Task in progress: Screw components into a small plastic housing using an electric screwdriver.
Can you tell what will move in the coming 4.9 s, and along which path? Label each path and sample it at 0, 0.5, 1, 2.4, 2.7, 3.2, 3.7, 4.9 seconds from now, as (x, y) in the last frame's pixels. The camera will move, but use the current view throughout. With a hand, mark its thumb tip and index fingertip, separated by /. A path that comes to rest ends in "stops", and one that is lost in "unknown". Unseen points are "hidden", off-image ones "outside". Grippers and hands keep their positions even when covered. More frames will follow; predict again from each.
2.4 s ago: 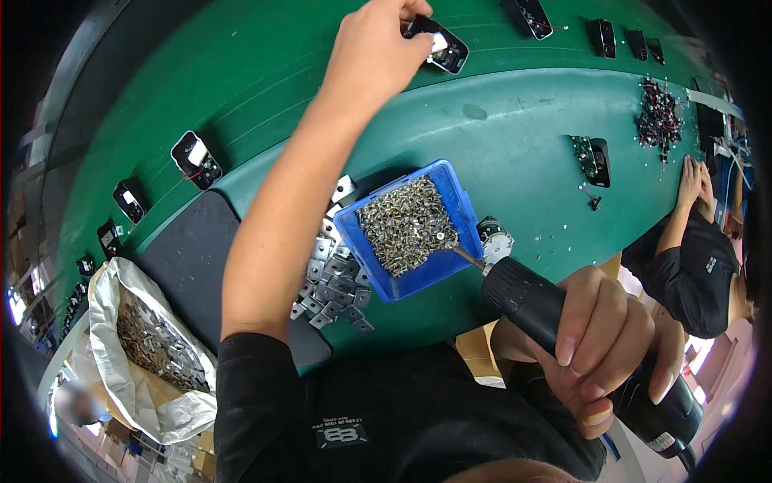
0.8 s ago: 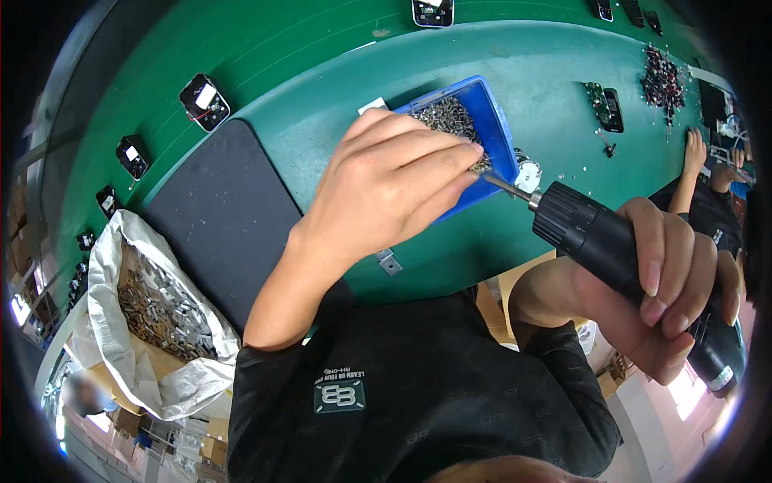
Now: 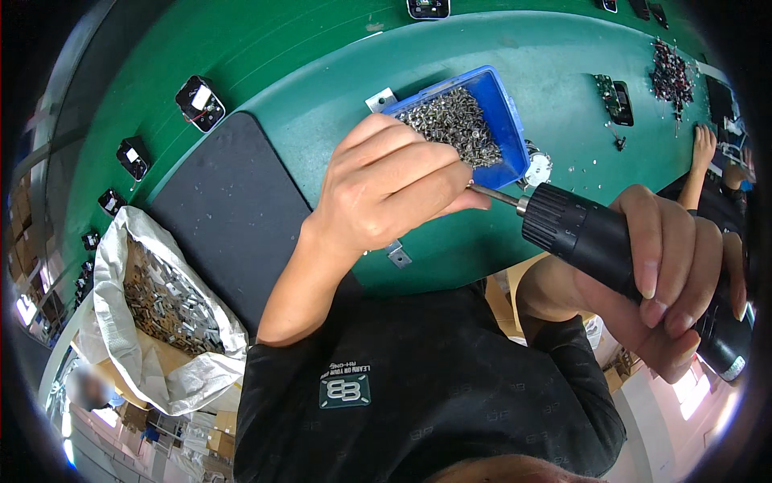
black electric screwdriver: (621, 251) (618, 244) (634, 250) (627, 262) (624, 276) (609, 283) (637, 229) (654, 275)
black plastic housing: (427, 7) (427, 7) outside (472, 180) (473, 187) (457, 163) (208, 80) (208, 80)
square metal plate: hidden hidden outside (470, 164) (471, 172) (454, 144) (211, 74) (211, 74)
left hand: (467, 207)/(453, 178) (458, 205)/(447, 132) (413, 35)/outside (453, 212)/(483, 115) (462, 218)/(491, 123) (419, 179)/(456, 92) (312, 74)/(275, 3) (471, 164)/(475, 158)
right hand: (675, 367)/(725, 309) (669, 366)/(728, 308) (666, 356)/(729, 303) (679, 386)/(716, 361) (647, 412)/(688, 389) (620, 435)/(677, 425) (676, 332)/(729, 299) (670, 376)/(720, 347)

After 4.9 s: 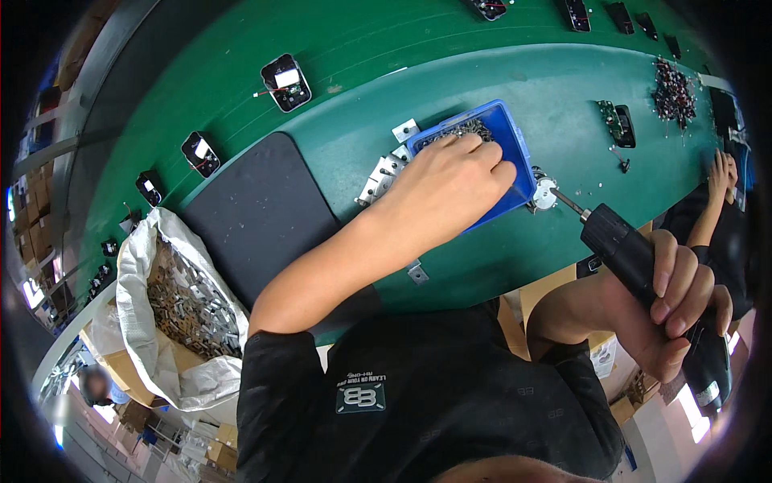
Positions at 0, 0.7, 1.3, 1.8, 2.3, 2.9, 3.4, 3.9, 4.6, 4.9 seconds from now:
black electric screwdriver: (649, 275) (617, 278) (619, 280) (615, 265) (613, 275) (615, 264) (638, 261) (649, 242) (647, 232) (650, 257)
black plastic housing: (487, 6) (487, 6) (487, 6) (487, 6) (487, 6) (487, 6) (487, 6) (487, 6) (487, 6) (420, 14)
square metal plate: (405, 130) (405, 130) (405, 130) (405, 130) (405, 130) (405, 124) (382, 89) (430, 1) (416, 1) (420, 13)
small silver screw: hidden (494, 211) (493, 207) (492, 203) (494, 214) (494, 202) (516, 186) (522, 171) (518, 165) (518, 179)
left hand: (484, 187)/(488, 182) (490, 214)/(500, 193) (491, 222)/(501, 200) (425, 181)/(412, 148) (484, 226)/(495, 198) (393, 130)/(386, 110) (383, 97)/(370, 87) (423, 5)/(409, 1) (424, 29)/outside (446, 52)/outside
right hand: (671, 368)/(720, 335) (666, 384)/(702, 352) (662, 387)/(700, 355) (664, 362)/(708, 316) (661, 381)/(699, 337) (652, 362)/(704, 322) (652, 340)/(711, 298) (662, 320)/(719, 278) (665, 314)/(718, 270) (672, 345)/(725, 297)

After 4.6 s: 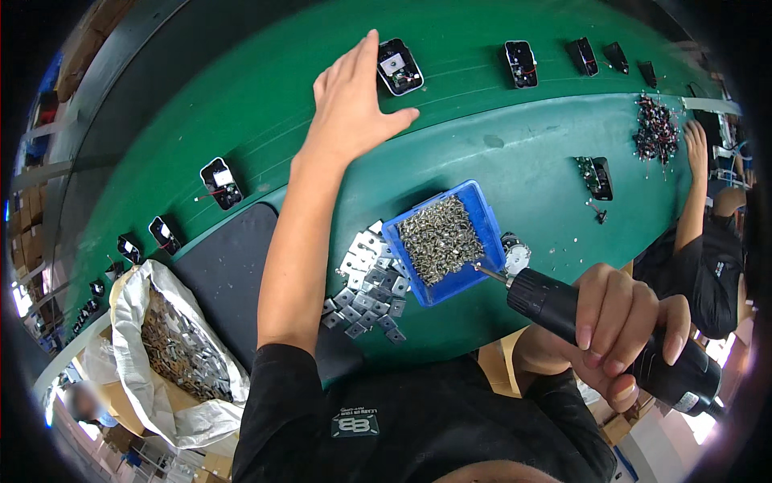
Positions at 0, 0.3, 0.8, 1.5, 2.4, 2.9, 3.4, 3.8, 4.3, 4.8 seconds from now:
black electric screwdriver: (597, 325) (596, 350) (566, 353) (544, 365) (615, 370) (610, 360) (598, 363) (584, 359) (567, 367) (561, 368)
black plastic housing: (398, 66) (392, 92) (424, 290) (421, 312) (292, 153) (240, 183) stops
square metal plate: (393, 64) (394, 89) (428, 270) (424, 294) (290, 145) (238, 180) stops
small silver screw: (476, 266) (475, 280) (438, 281) (425, 303) hidden hidden hidden hidden hidden hidden
small silver screw: hidden hidden hidden hidden hidden hidden hidden (467, 268) (455, 298) (454, 306)
left hand: (401, 94)/(369, 35) (419, 131)/(377, 66) (431, 301)/(432, 220) (430, 316)/(439, 252) (312, 176)/(287, 118) (442, 257)/(444, 247) (452, 256)/(458, 250) (456, 272)/(461, 261) (458, 305)/(456, 287) (452, 313)/(451, 293)
right hand: (606, 398)/(669, 357) (609, 424)/(671, 383) (602, 454)/(660, 418) (572, 459)/(625, 437) (627, 474)/(646, 455) (625, 443)/(669, 422) (614, 451)/(661, 427) (607, 454)/(637, 425) (594, 462)/(613, 430) (588, 454)/(614, 424)

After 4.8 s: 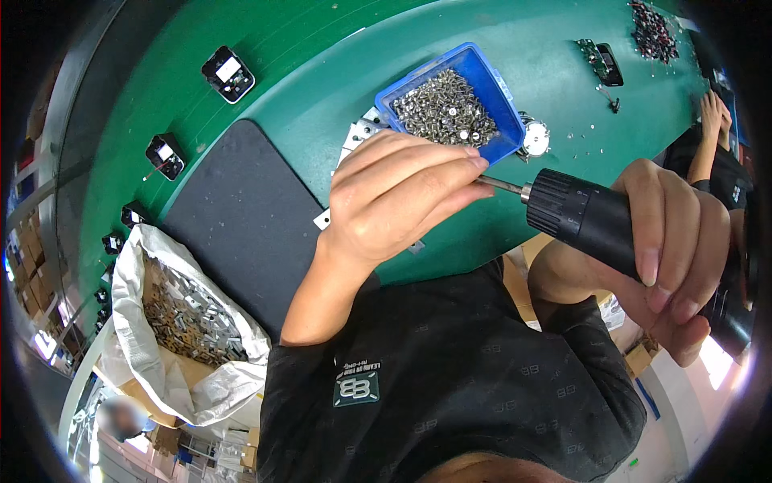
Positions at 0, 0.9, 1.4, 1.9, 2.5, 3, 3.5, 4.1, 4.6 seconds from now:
black electric screwdriver: (627, 232) (632, 219) (659, 228) (669, 205) (660, 190) (679, 209) (637, 220) (631, 215) (627, 210)
black plastic housing: outside outside outside outside outside (462, 82) (471, 142) stops
square metal plate: hidden hidden (347, 123) outside outside (452, 73) (463, 128) stops
small silver screw: (479, 178) (486, 162) (506, 151) (523, 132) (519, 120) (550, 107) (469, 132) (456, 128) (456, 125)
left hand: (477, 191)/(474, 156) (364, 185)/(339, 163) (345, 131)/(336, 120) outside outside (473, 133)/(461, 3) (465, 180)/(479, 70) stops
right hand: (680, 349)/(701, 303) (688, 330)/(730, 288) unknown

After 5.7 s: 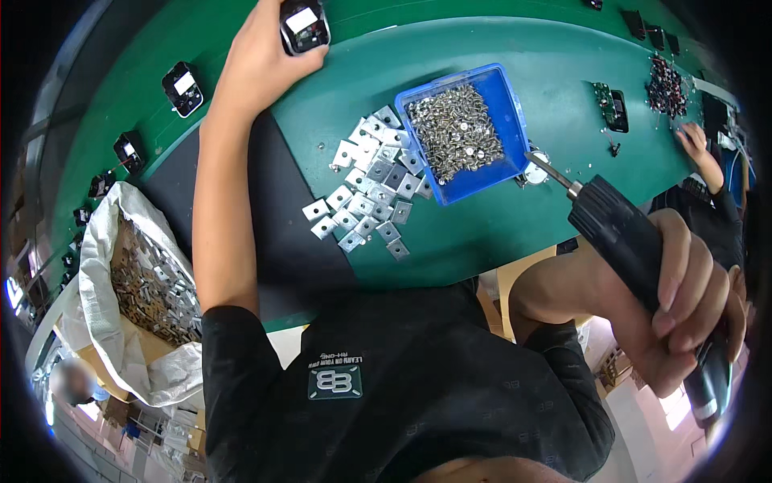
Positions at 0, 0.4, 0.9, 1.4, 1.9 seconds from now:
black electric screwdriver: (645, 266) (655, 293) (724, 365) (627, 397) (675, 352)
left hand: (334, 47)/outside (473, 176)/(475, 151) (469, 143)/(472, 136) (497, 144)/(495, 127) (516, 143)/(511, 124)

